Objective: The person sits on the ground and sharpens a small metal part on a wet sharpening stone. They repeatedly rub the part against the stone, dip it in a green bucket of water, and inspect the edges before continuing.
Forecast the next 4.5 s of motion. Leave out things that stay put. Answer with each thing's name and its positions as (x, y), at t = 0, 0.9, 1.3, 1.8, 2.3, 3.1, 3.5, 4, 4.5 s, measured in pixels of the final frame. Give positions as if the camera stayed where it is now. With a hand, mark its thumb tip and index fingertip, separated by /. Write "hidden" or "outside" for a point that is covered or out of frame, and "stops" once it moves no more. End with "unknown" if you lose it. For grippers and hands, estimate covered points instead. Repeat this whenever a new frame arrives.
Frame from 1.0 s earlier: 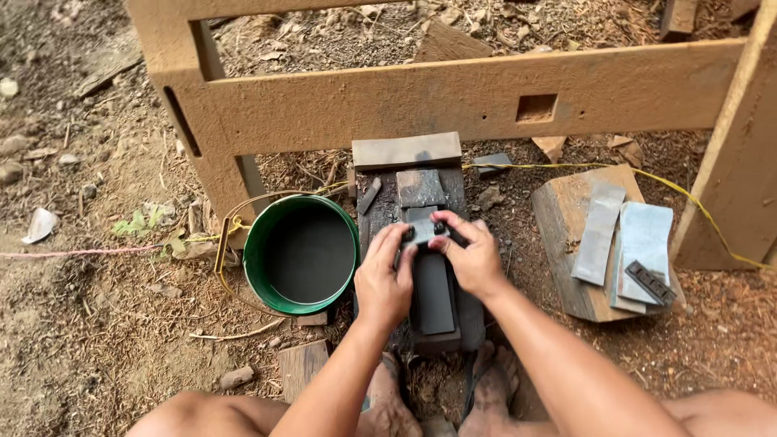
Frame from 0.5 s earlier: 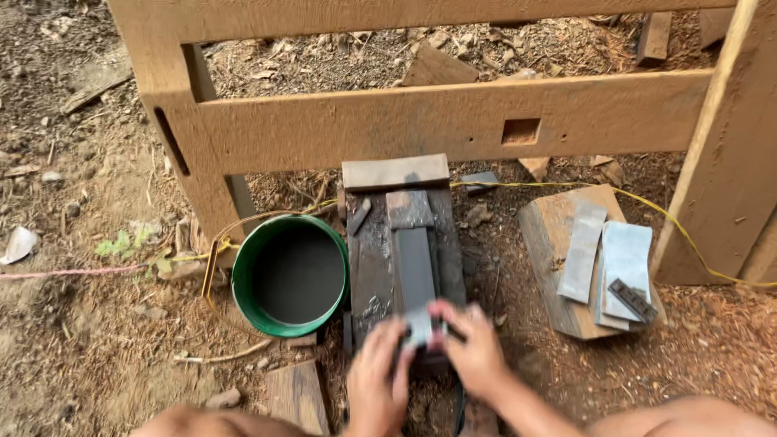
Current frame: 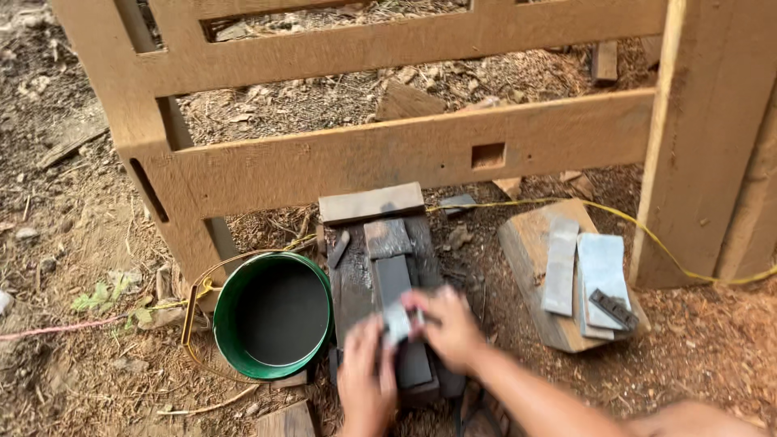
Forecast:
small metal blade holder with two black knobs: (398, 322) (389, 299) (390, 307) (404, 359) (398, 293) (397, 274) (400, 278) (414, 365) (409, 304)
left hand: (385, 337)/(376, 312) (381, 342)/(372, 319) (382, 341)/(374, 317) (390, 354)/(383, 329) (386, 331)/(380, 310) (387, 324)/(382, 302) (390, 324)/(383, 303) (398, 350)/(394, 327) (394, 324)/(391, 302)
right hand: (409, 322)/(404, 297) (402, 319)/(400, 295) (404, 317)/(398, 291) (409, 338)/(407, 314) (410, 317)/(409, 293) (414, 311)/(412, 288) (415, 312)/(415, 287) (420, 344)/(419, 320) (421, 316)/(418, 295)

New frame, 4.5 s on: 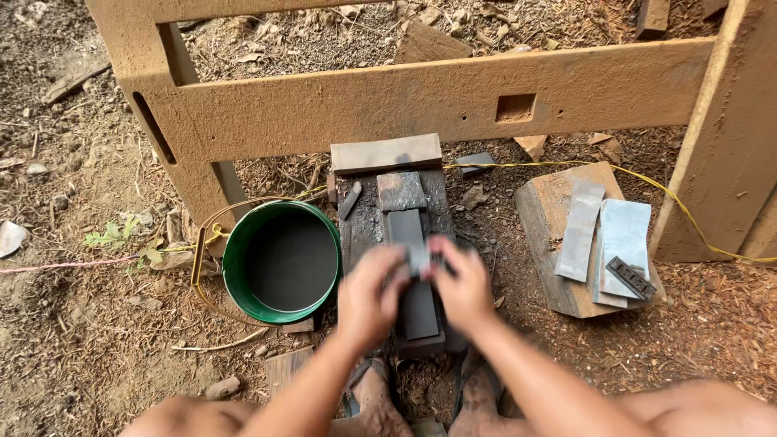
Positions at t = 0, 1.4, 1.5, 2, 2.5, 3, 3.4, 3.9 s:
small metal blade holder with two black knobs: (419, 259) (421, 314) (412, 243) (409, 245) (420, 323) (416, 253) (421, 234) (420, 251)
left hand: (403, 277)/(401, 254) (402, 309)/(400, 284) (397, 282)/(395, 261) (396, 278)/(393, 257) (400, 310)/(395, 287) (401, 277)/(396, 256) (405, 264)/(405, 242) (406, 281)/(406, 260)
right hand: (430, 271)/(429, 251) (423, 308)/(428, 281) (422, 274)/(426, 251) (420, 269)/(424, 245) (426, 303)/(427, 276) (427, 269)/(428, 246) (425, 257)/(432, 236) (425, 281)/(432, 258)

